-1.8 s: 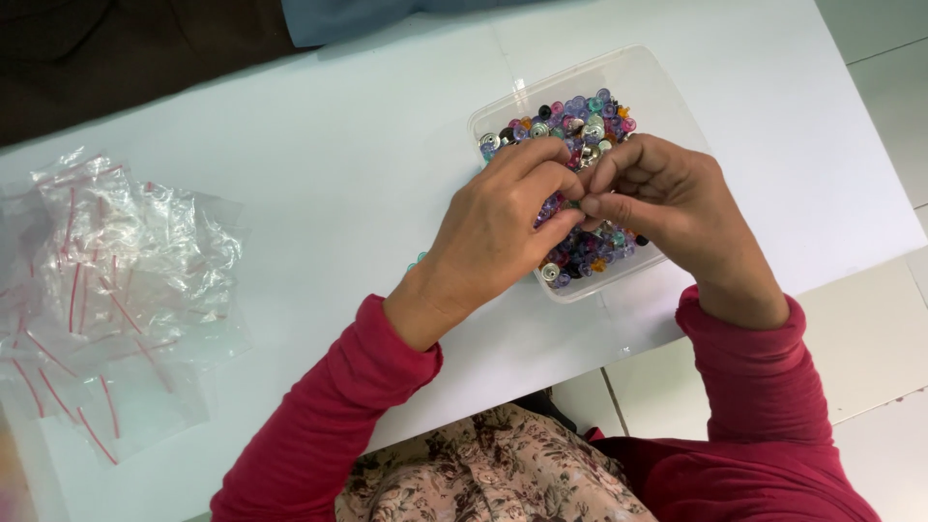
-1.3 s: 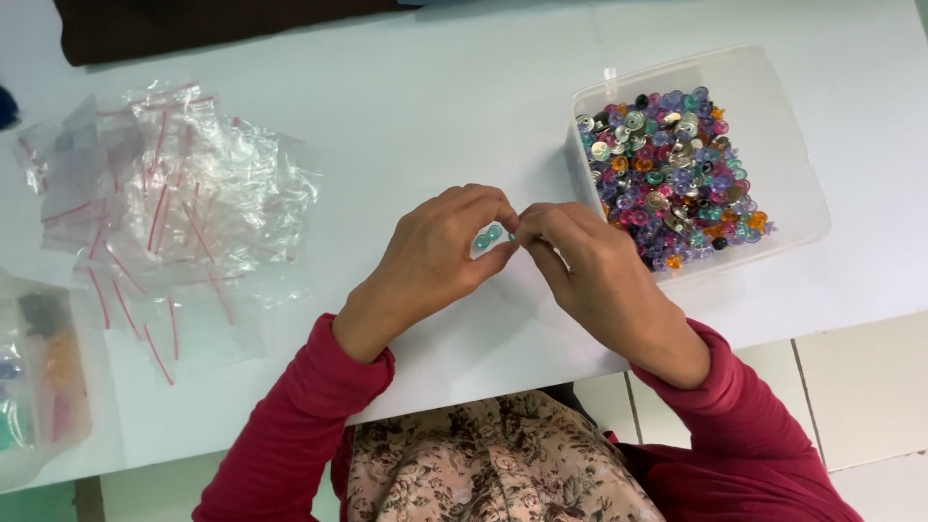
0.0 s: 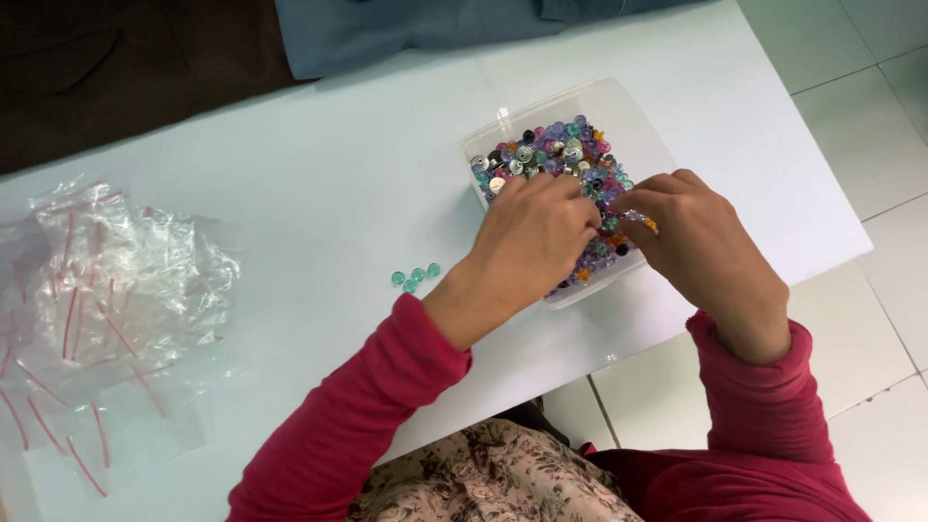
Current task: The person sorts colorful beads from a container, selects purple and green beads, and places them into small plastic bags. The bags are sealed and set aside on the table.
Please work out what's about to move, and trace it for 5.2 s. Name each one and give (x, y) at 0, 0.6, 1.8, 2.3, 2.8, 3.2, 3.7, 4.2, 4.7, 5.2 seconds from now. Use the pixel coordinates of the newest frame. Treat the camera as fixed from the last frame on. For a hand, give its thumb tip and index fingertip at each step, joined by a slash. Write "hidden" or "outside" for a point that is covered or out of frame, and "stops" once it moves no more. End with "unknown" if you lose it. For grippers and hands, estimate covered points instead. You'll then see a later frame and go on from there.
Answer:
left hand: (592, 227)/(590, 227) (590, 248)/(594, 240) (407, 305)/(408, 283) (426, 270)/(426, 252) (552, 200)/(551, 205) (539, 199)/(542, 211) (537, 193)/(548, 194) (536, 195)/(548, 192) (533, 193)/(547, 176) (389, 279)/(391, 247)
right hand: (625, 227)/(615, 212) (620, 221)/(615, 204) (435, 282)/(423, 277) (461, 312)/(452, 306) (587, 192)/(575, 180) (585, 199)/(567, 178) (584, 197)/(562, 175) (586, 204)/(572, 188) (579, 185)/(567, 171) (431, 279)/(411, 277)

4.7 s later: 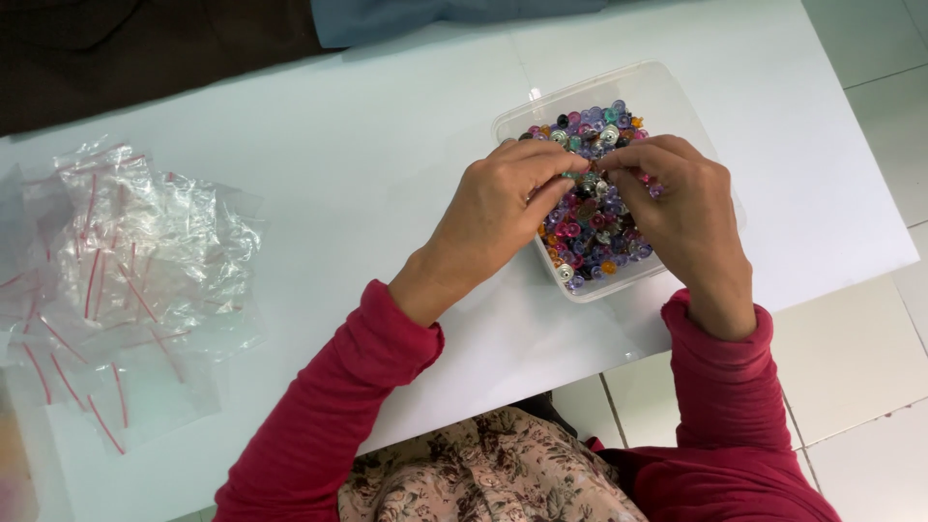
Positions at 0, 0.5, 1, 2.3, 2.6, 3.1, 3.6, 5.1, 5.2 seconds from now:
left hand: (570, 181)/(586, 164) (411, 263)/(416, 229) (406, 261)/(413, 224) (600, 187)/(600, 190) (590, 177)/(589, 183) (613, 180)/(618, 182) (629, 201)/(633, 218) (425, 298)/(415, 249) (425, 303)/(406, 243)
right hand: (618, 176)/(605, 160) (456, 265)/(436, 262) (451, 247)/(421, 238) (643, 196)/(633, 175) (626, 192)/(628, 182) (684, 169)/(652, 166) (688, 183)/(663, 176) (450, 277)/(432, 259) (453, 280)/(436, 243)

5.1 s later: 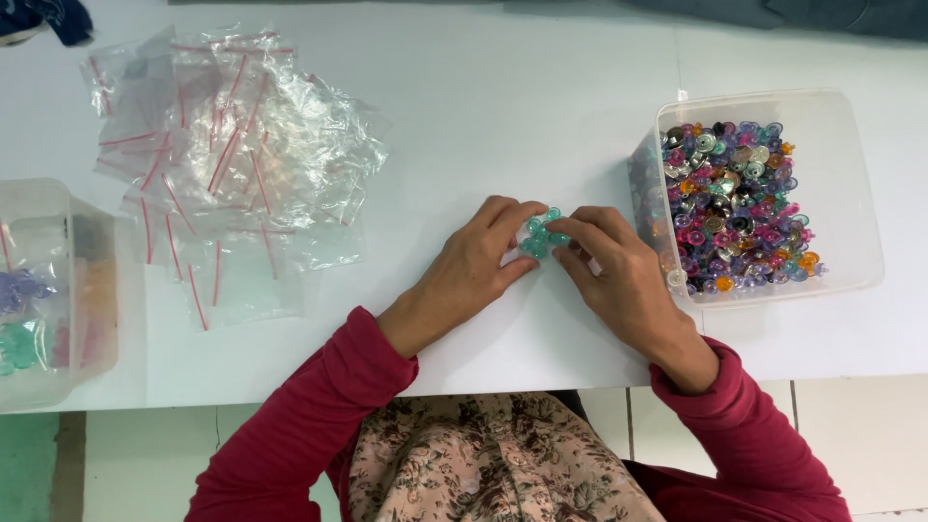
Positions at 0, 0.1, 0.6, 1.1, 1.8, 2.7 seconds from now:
bunch of teal green beads: (542, 235) (546, 232) (546, 227) (559, 225) (559, 225) hidden
small clear zip bag with red strip: hidden hidden hidden hidden (242, 208) (384, 228)
left hand: (535, 262)/(544, 211) (531, 268)/(531, 204) (534, 257)/(537, 202) (390, 239)/(387, 212) (204, 213)/(190, 185) (356, 220)/(368, 204)
right hand: (564, 249)/(555, 226) (565, 253)/(562, 212) (555, 253)/(560, 200) (424, 246)/(407, 207) (284, 223)/(263, 161) (427, 218)/(410, 165)

